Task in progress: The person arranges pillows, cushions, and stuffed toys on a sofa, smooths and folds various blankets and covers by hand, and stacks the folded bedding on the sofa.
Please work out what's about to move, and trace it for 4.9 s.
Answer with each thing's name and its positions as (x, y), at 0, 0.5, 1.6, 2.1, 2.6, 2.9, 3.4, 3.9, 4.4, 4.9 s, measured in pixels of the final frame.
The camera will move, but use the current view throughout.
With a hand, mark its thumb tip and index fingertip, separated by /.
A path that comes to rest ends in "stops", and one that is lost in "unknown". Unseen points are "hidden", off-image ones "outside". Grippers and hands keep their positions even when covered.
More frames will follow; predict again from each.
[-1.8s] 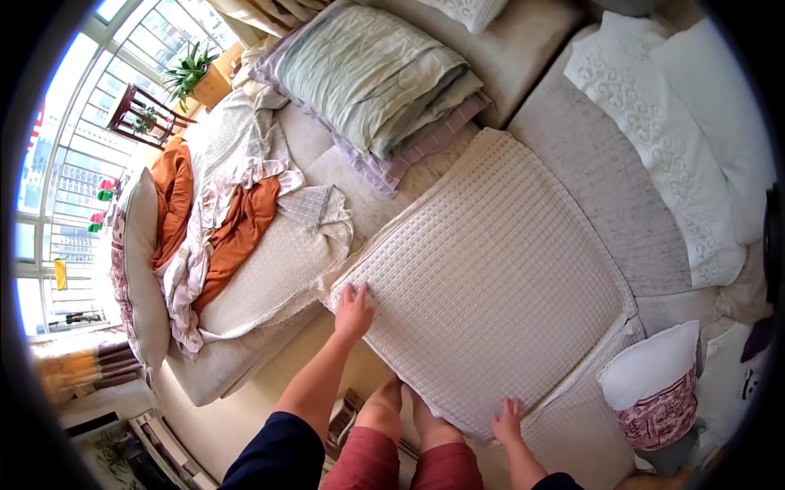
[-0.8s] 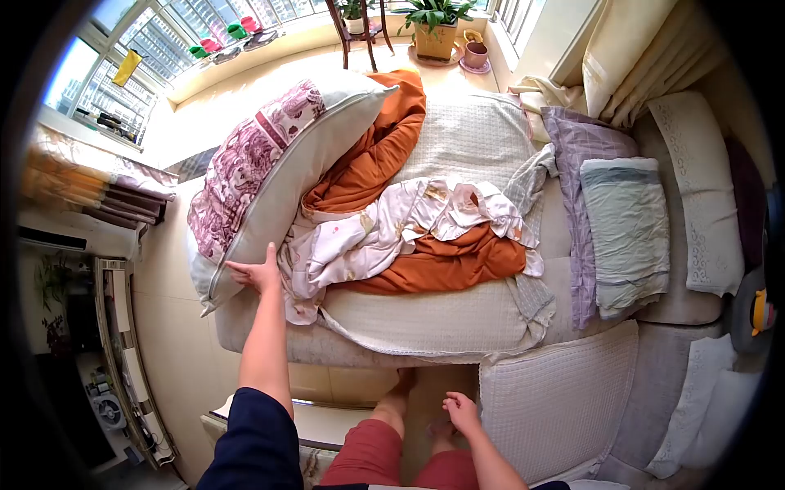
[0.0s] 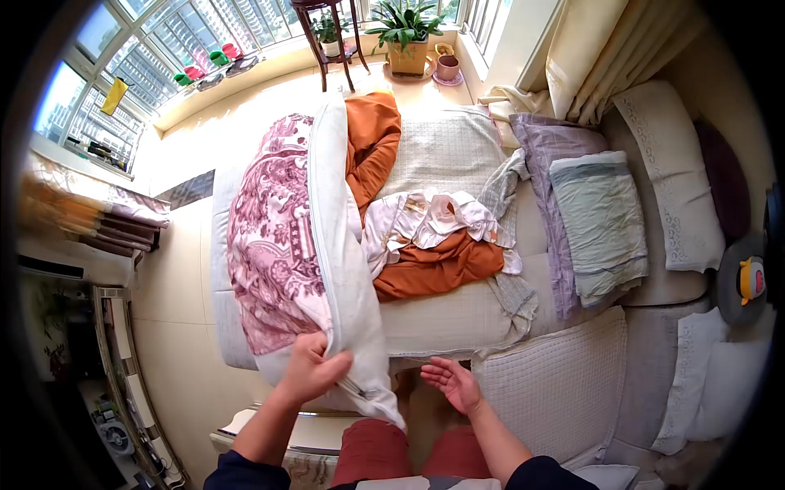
large white pillow with maroon patterned band: (300, 245) (431, 317) (554, 421) (622, 426) (620, 399) (616, 394) (620, 385) (640, 345) stops
pink ruffled quilt with orange lining: (411, 220) (411, 220) (411, 220) (411, 220) (411, 220) (411, 220) (411, 220) (411, 220) (368, 242) (352, 234)
left hand: (345, 357)/(340, 364) (401, 354)/(420, 319) (570, 427)/(582, 419) (652, 416)/(655, 413) (652, 373)/(663, 372) (648, 374)/(667, 362) (535, 418)/(553, 392) (429, 373)/(403, 349) (365, 341)/(343, 329) (416, 360)/(422, 357)
right hand: (457, 362)/(436, 360) (566, 380)/(571, 364) (580, 476)/(588, 470) (627, 480)/(635, 477) (630, 452)/(638, 449) (632, 440)/(644, 439) (627, 451)/(640, 449) (543, 415)/(563, 399) (437, 340)/(439, 333) (401, 285)/(412, 264)

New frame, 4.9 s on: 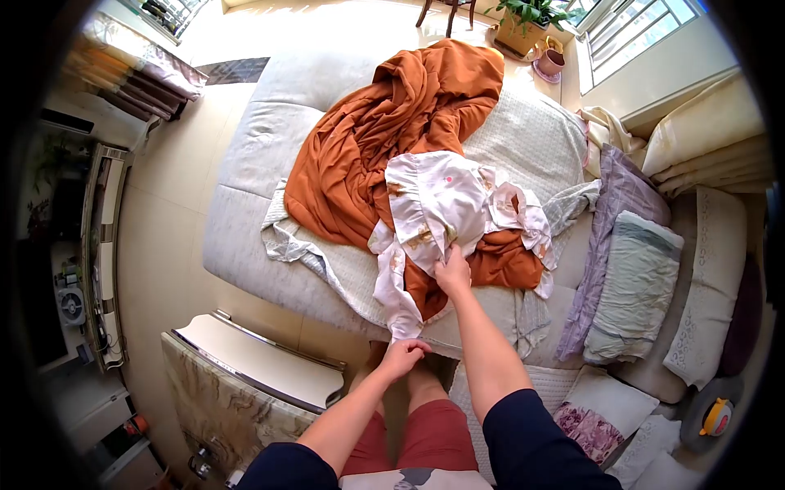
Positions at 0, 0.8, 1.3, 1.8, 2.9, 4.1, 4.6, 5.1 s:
pink ruffled quilt with orange lining: (411, 184) (438, 212) (417, 314) (371, 436) (487, 391) (260, 426) (351, 380) (521, 344)
left hand: (417, 348)/(424, 347) (466, 427)/(472, 426) (383, 473)/(391, 462) (356, 486)/(360, 477) outside unknown
right hand: (436, 261)/(456, 244) (512, 344)/(491, 338) (449, 456)/(446, 425) outside (657, 433)/(656, 416) (408, 341)/(392, 351) (610, 171)/(583, 151) unknown

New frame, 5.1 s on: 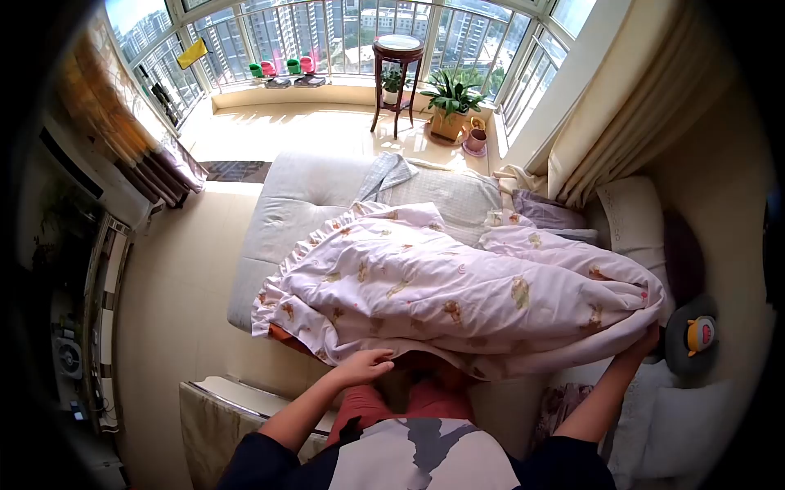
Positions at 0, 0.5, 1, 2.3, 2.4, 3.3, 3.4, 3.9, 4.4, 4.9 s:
pink ruffled quilt with orange lining: (454, 294) (426, 281) (422, 279) (413, 140) (381, 183) (349, 244) (345, 243) (377, 239) (370, 241) (384, 267)
left hand: (391, 366)/(391, 352) (383, 271)/(380, 270) (402, 235)/(395, 227) (145, 192)/(150, 173) (168, 244)/(173, 227) (296, 303)/(296, 303) (303, 308)/(302, 310) (355, 303)/(362, 318) (415, 288)/(414, 284) (348, 363)/(342, 358)
right hand: (654, 312)/(647, 294) (523, 333)/(517, 335) (456, 320)/(481, 312) (656, 177)/(650, 159) (608, 232)/(604, 220) (464, 285)/(462, 279) (477, 264)/(474, 256) (598, 247)/(585, 230) (457, 351)/(446, 347) (428, 347)/(410, 339)

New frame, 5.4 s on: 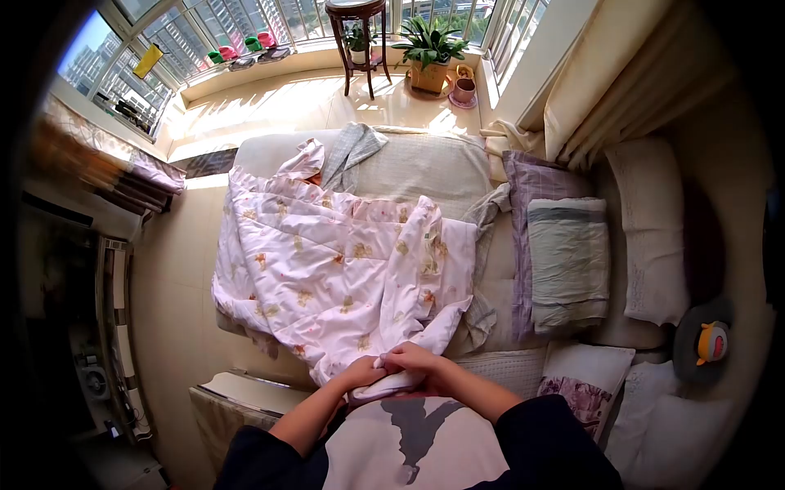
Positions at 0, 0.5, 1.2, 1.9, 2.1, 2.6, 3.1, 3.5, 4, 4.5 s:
pink ruffled quilt with orange lining: (343, 276) (341, 273) (338, 268) (343, 255) (342, 266) (337, 265) (335, 258) (299, 255) (291, 280) (268, 281)
left hand: (384, 373)/(380, 367) (396, 371)/(395, 373) (346, 326)/(350, 319) (334, 294)/(345, 296) (336, 297)/(347, 300) (342, 310)/(347, 315) (286, 290)/(298, 286) (334, 293)/(359, 288) (391, 355)/(406, 339) (351, 348)/(357, 344)
right hand: (384, 359)/(386, 365) (401, 298)/(407, 291) (392, 308)/(392, 301) (439, 297)/(436, 292) (456, 356)/(451, 353) (413, 271)/(425, 275) (471, 266)/(471, 263) (440, 273)/(440, 253) (439, 300)/(432, 281) (379, 360)/(384, 344)

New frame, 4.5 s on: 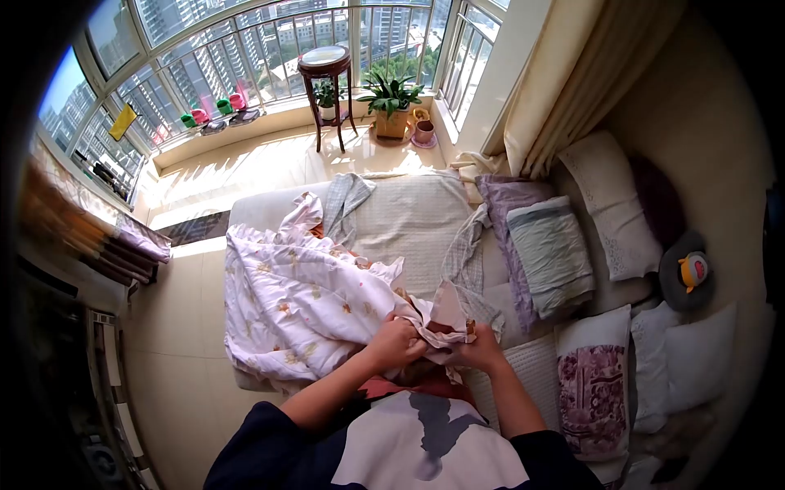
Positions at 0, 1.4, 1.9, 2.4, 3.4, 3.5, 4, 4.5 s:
pink ruffled quilt with orange lining: (331, 306) (384, 346) (391, 340) (392, 341) (344, 189) (362, 228) (417, 298) (426, 285)
left hand: (421, 343)/(423, 341) (381, 356)/(383, 352) (394, 330)/(402, 327) (416, 364)/(423, 353) (239, 84)/(237, 49) (303, 207)/(296, 161) (421, 366)/(418, 364) (432, 326)/(427, 313)
right hand: (447, 346)/(447, 332) (571, 437)/(555, 439) (575, 427)/(549, 439) (588, 433)/(568, 439) (658, 142)/(649, 137) (658, 183)/(650, 177) (647, 308)/(640, 299) (672, 312)/(672, 305)

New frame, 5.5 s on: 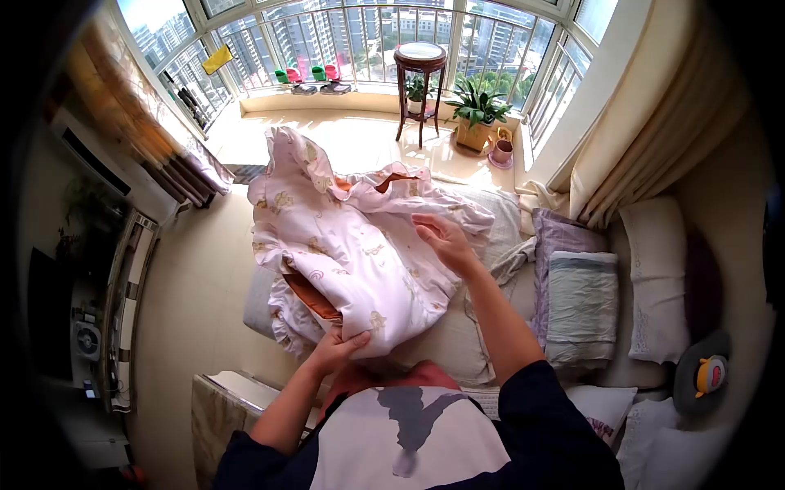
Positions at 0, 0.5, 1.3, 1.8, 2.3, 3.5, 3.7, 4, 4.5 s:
pink ruffled quilt with orange lining: (356, 251) (335, 259) (331, 277) (351, 248) (415, 251) (501, 307) (498, 321) (476, 310) (461, 173)
left hand: (364, 336)/(370, 330) (132, 273)/(167, 230) (116, 282)/(131, 267) (173, 229)/(175, 219) (240, 223)/(246, 224) (387, 316)/(402, 325) (354, 298)/(370, 299) (316, 235)/(321, 234) (239, 86)/(243, 82)
right hand: (418, 233)/(414, 219) (444, 318)/(446, 310) (544, 190)/(533, 185) (599, 171)/(587, 172) (659, 191)/(647, 190) (765, 278)/(754, 264) unknown

